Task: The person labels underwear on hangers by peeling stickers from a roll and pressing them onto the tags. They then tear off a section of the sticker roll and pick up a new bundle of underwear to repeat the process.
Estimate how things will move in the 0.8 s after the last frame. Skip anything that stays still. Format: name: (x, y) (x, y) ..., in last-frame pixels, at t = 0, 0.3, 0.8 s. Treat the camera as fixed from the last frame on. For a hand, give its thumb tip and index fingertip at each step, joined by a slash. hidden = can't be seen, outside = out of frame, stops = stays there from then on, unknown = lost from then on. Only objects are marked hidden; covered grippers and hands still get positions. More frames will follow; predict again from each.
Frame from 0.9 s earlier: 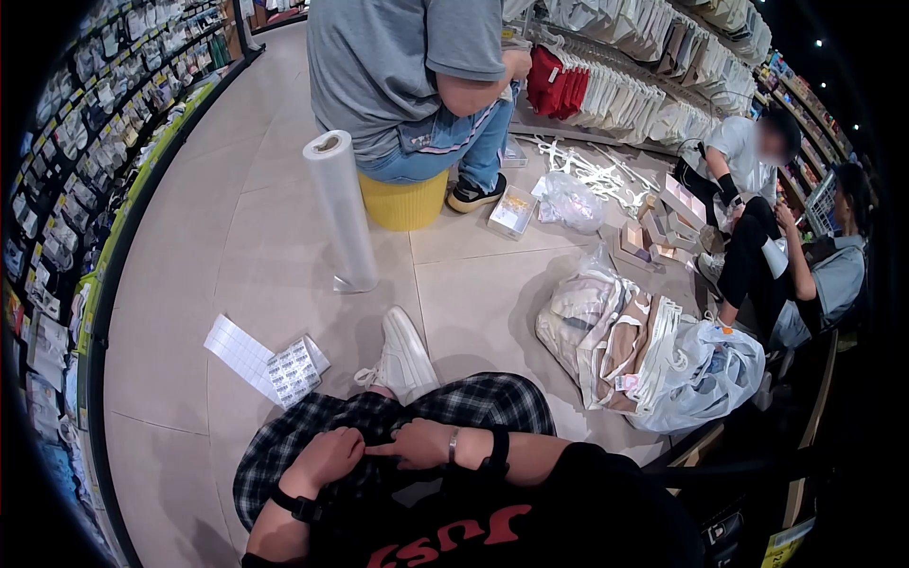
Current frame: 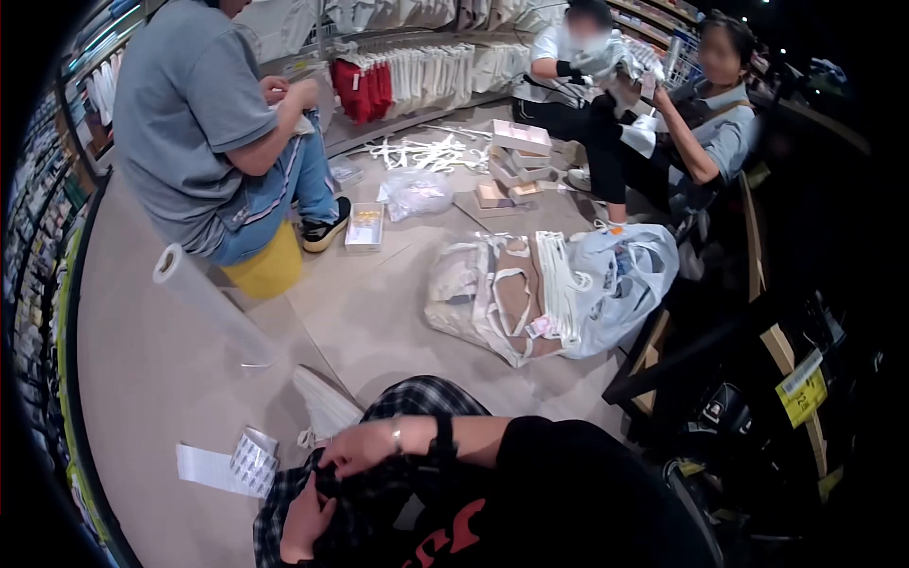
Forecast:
bundle of white and striped underwear: (619, 64) (619, 64) (649, 316)
left hand: (334, 505)/(314, 477) (337, 504)/(330, 484) (614, 334)/(625, 347)
right hand: (346, 473)/(321, 463) (585, 282)/(575, 274) (671, 288)/(661, 276)

